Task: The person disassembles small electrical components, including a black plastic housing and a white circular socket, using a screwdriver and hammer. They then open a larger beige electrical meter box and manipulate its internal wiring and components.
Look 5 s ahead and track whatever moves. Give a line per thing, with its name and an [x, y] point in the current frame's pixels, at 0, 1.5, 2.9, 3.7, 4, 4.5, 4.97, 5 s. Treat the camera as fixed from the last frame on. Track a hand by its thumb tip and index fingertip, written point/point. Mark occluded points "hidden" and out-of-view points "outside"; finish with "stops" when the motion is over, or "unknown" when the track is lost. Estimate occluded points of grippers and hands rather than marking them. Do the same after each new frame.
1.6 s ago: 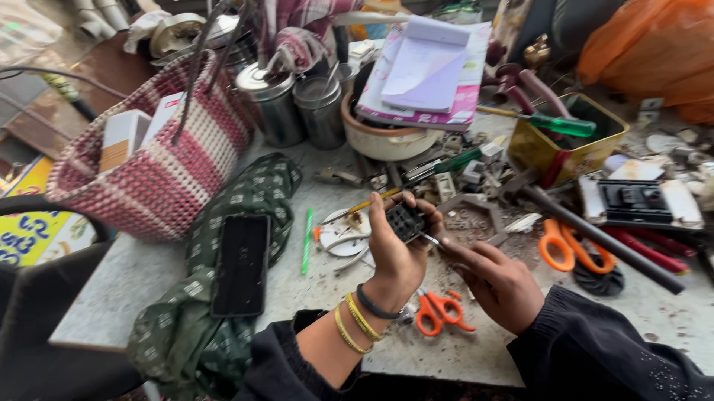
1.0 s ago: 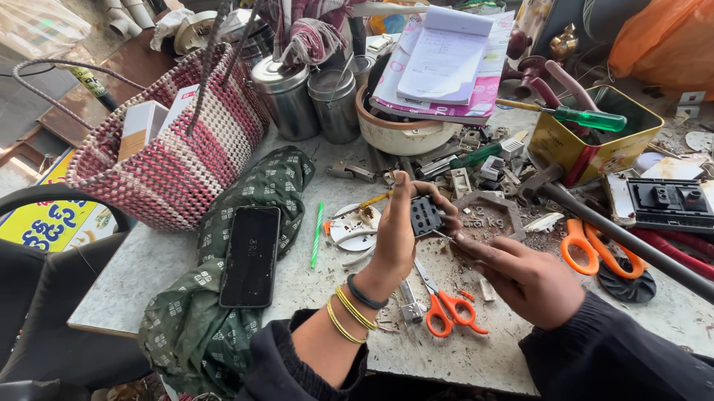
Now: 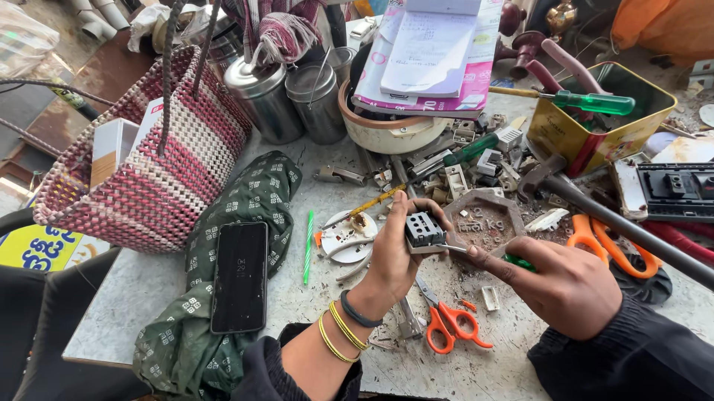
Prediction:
black plastic switch housing: [424, 228] [426, 244] [417, 250] [420, 250] [418, 251] [426, 236] [466, 234] [468, 233]
green-handled screwdriver: [502, 258] [457, 262] [481, 276] [493, 285] [486, 287] [467, 265] [540, 306] [540, 306]
white square switch cover: [427, 247] hidden hidden hidden hidden hidden [456, 237] [458, 236]
left hand: [395, 194]/[435, 210] [406, 218]/[427, 227] [393, 217]/[411, 231] [402, 214]/[418, 231] [398, 215]/[418, 232] [408, 219]/[431, 229] [481, 251]/[462, 211] [485, 252]/[465, 211]
right hand: [512, 275]/[468, 253] [490, 301]/[464, 261] [492, 298]/[444, 259] [478, 302]/[455, 264] [476, 302]/[457, 269] [520, 303]/[487, 266] [565, 266]/[558, 236] [572, 251]/[570, 220]

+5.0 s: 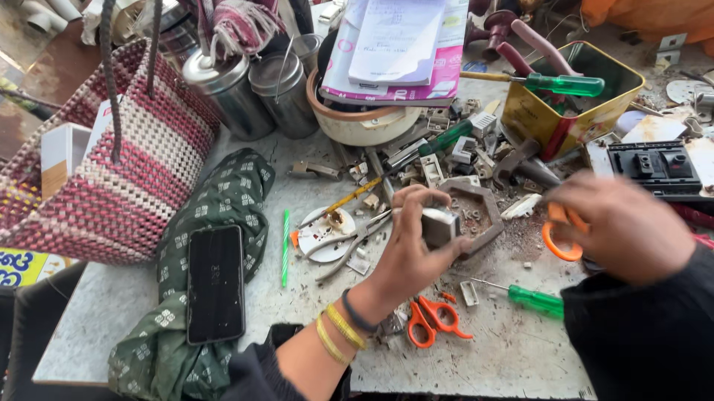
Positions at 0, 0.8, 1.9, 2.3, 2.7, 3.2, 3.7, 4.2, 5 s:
black plastic switch housing: [445, 225] [441, 207] [428, 200] [454, 224] [394, 210] [400, 209] [424, 227] [421, 232] [426, 252]
green-handled screwdriver: [518, 293] [518, 293] [518, 293] [518, 293] [498, 287] [508, 257] [489, 258] [464, 259] [454, 275]
hammer: [544, 176] [552, 197] [624, 198] [610, 201] stops
white square switch cover: [435, 228] [428, 207] [446, 228] [454, 236] [393, 226] [400, 220] [409, 234] [421, 250] hidden
left hand: [463, 243]/[440, 204] [453, 230]/[439, 182] [429, 219]/[418, 168] [424, 205]/[469, 203] [369, 192]/[405, 189] [383, 196]/[394, 188] [407, 201]/[431, 212] [404, 205]/[423, 214] [412, 215]/[428, 244]
right hand: [548, 235]/[545, 204] [526, 210]/[526, 172] [555, 188]/[542, 156] [492, 251]/[485, 205] [490, 307]/[500, 281] [517, 276]/[508, 255] [497, 276]/[475, 235] [498, 289]/[467, 253] [494, 306]/[452, 268]

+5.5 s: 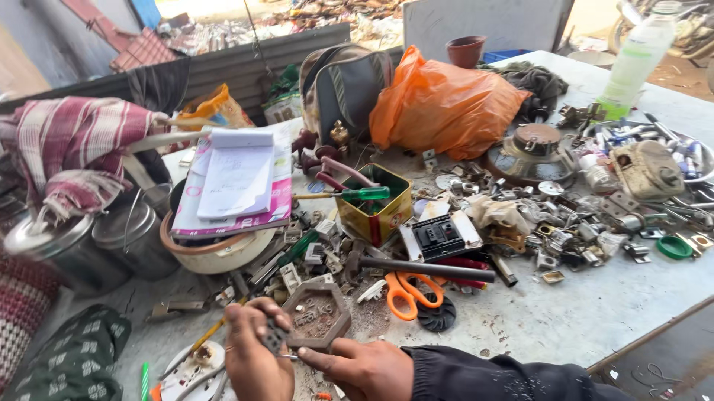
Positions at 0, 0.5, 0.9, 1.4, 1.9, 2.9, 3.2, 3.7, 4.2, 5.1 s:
black plastic switch housing: [273, 336] [278, 317] [287, 329] [274, 339] [297, 329] [278, 323] [297, 301] [336, 299] [336, 294] [336, 300]
green-handled screwdriver: [301, 358] [308, 345] [332, 347] [306, 355] [330, 348] [316, 342] [358, 309] [365, 299] [368, 294] [369, 301]
white square switch cover: hidden hidden hidden hidden hidden [293, 336] [305, 330] [329, 341] [305, 349] [259, 365]
white switch rocker piece: hidden hidden hidden hidden hidden hidden [304, 301] [339, 301] [341, 287] [341, 297]
left hand: [228, 311]/[256, 333] [233, 300]/[260, 309] [247, 300]/[283, 311] [229, 308]/[255, 331] [273, 307]/[290, 307] [228, 311]/[259, 317] [267, 294]/[292, 289] [314, 302]/[333, 295] [307, 295]/[304, 273] [333, 314]/[331, 284]
right hand: [338, 380]/[301, 353] [342, 365]/[310, 338] [358, 369]/[319, 336] [338, 377]/[306, 351] [370, 369]/[319, 343] [342, 365]/[310, 327] [359, 324]/[347, 293] [348, 327]/[346, 284] [351, 309]/[347, 286] [350, 322]/[349, 296]

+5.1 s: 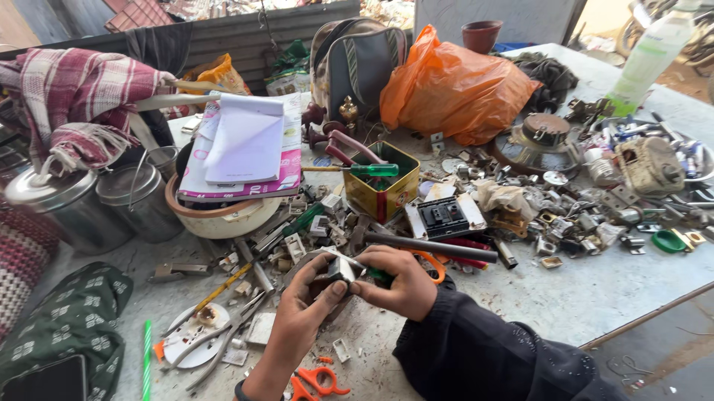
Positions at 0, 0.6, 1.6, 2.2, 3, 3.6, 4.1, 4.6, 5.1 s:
black plastic switch housing: [340, 271] [330, 275] [302, 281] [306, 287] [304, 286] [299, 286] [310, 286] [305, 287] [313, 295]
green-handled screwdriver: [374, 273] [366, 280] [350, 302] [341, 289] [338, 294] [323, 299] [338, 291] [324, 294] [354, 305]
white switch rocker piece: [346, 268] [331, 269] [297, 295] [307, 289] [303, 294] hidden hidden hidden hidden
left hand: [338, 283]/[336, 255] [333, 280]/[338, 260] [273, 262]/[310, 266] [288, 274]/[322, 263] [276, 273]/[316, 260] [275, 280]/[308, 274] [294, 272]/[321, 277] [282, 273]/[316, 270] [323, 284]/[331, 291]
right hand: [353, 292]/[353, 267] [349, 292]/[340, 261] [359, 320]/[332, 292] [364, 315]/[335, 286] [362, 317]/[333, 288] [354, 331]/[325, 298] [361, 319]/[330, 286] [351, 326]/[322, 290] [382, 319]/[348, 307]

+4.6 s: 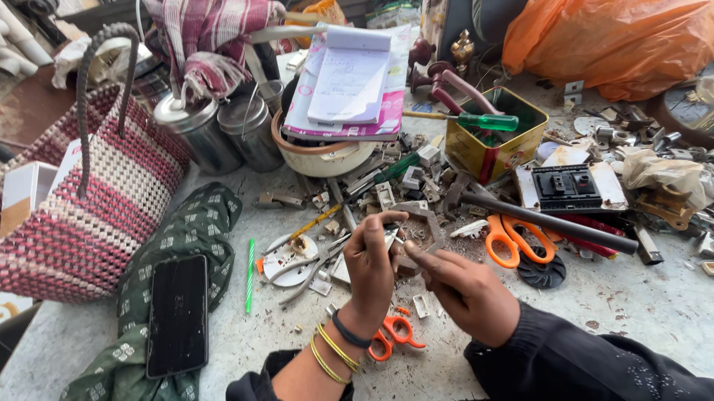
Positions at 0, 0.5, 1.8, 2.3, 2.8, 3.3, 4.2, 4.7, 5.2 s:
black plastic switch housing: [392, 237] [398, 247] [422, 235] [420, 234] [413, 241] [411, 250] [394, 237] [383, 240] [369, 235]
green-handled screwdriver: [411, 248] [440, 265] [458, 244] [463, 242] [437, 266] [435, 274] [448, 247] [438, 246] [441, 239]
white switch rocker piece: hidden hidden [430, 239] [429, 238] [416, 246] [414, 257] [394, 236] hidden hidden
left hand: [371, 219]/[404, 223] [410, 238]/[417, 247] [426, 246]/[422, 218] [421, 246]/[421, 220] [395, 225]/[415, 218] [389, 226]/[421, 227] [381, 222]/[399, 216] [403, 228]/[415, 231] [397, 221]/[400, 218]
right hand: [434, 285]/[410, 244] [469, 286]/[433, 266] [429, 257]/[432, 221] [432, 261]/[432, 224] [420, 273]/[417, 232] [426, 276]/[416, 240] [437, 262]/[437, 228] [433, 260]/[423, 226] [440, 251]/[428, 229]

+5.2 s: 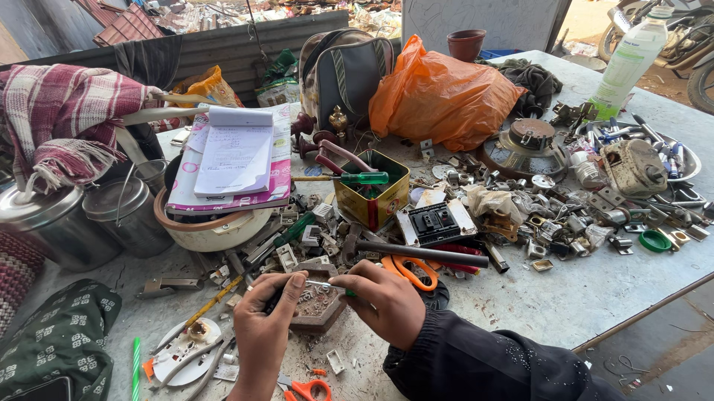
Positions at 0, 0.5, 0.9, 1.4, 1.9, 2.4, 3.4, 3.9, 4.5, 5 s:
black plastic switch housing: [274, 301] [278, 293] [274, 297] [292, 293] [312, 318] [310, 319] [314, 313] [324, 296] [306, 280] [307, 285]
green-handled screwdriver: [344, 290] [339, 293] [320, 308] [323, 302] [370, 319] [368, 317] [334, 328] [346, 309] [361, 275] [375, 276]
white switch rocker piece: hidden hidden [280, 305] [294, 292] [302, 313] [310, 333] [317, 331] [325, 292] [338, 275] [335, 285]
left hand: [300, 281]/[304, 277] [262, 277]/[290, 272] [236, 284]/[294, 284] [276, 279]/[299, 282] [326, 294]/[320, 315] [304, 276]/[327, 312] [305, 286]/[313, 271] [310, 277]/[321, 265] [301, 279]/[302, 257] [288, 283]/[309, 253]
right hand: [345, 301]/[330, 282] [348, 309]/[333, 281] [346, 332]/[321, 304] [350, 326]/[321, 300] [372, 332]/[340, 321] [368, 334]/[338, 320] [325, 341]/[347, 321] [344, 316]/[338, 290] [343, 294]/[339, 257] [348, 292]/[341, 258]

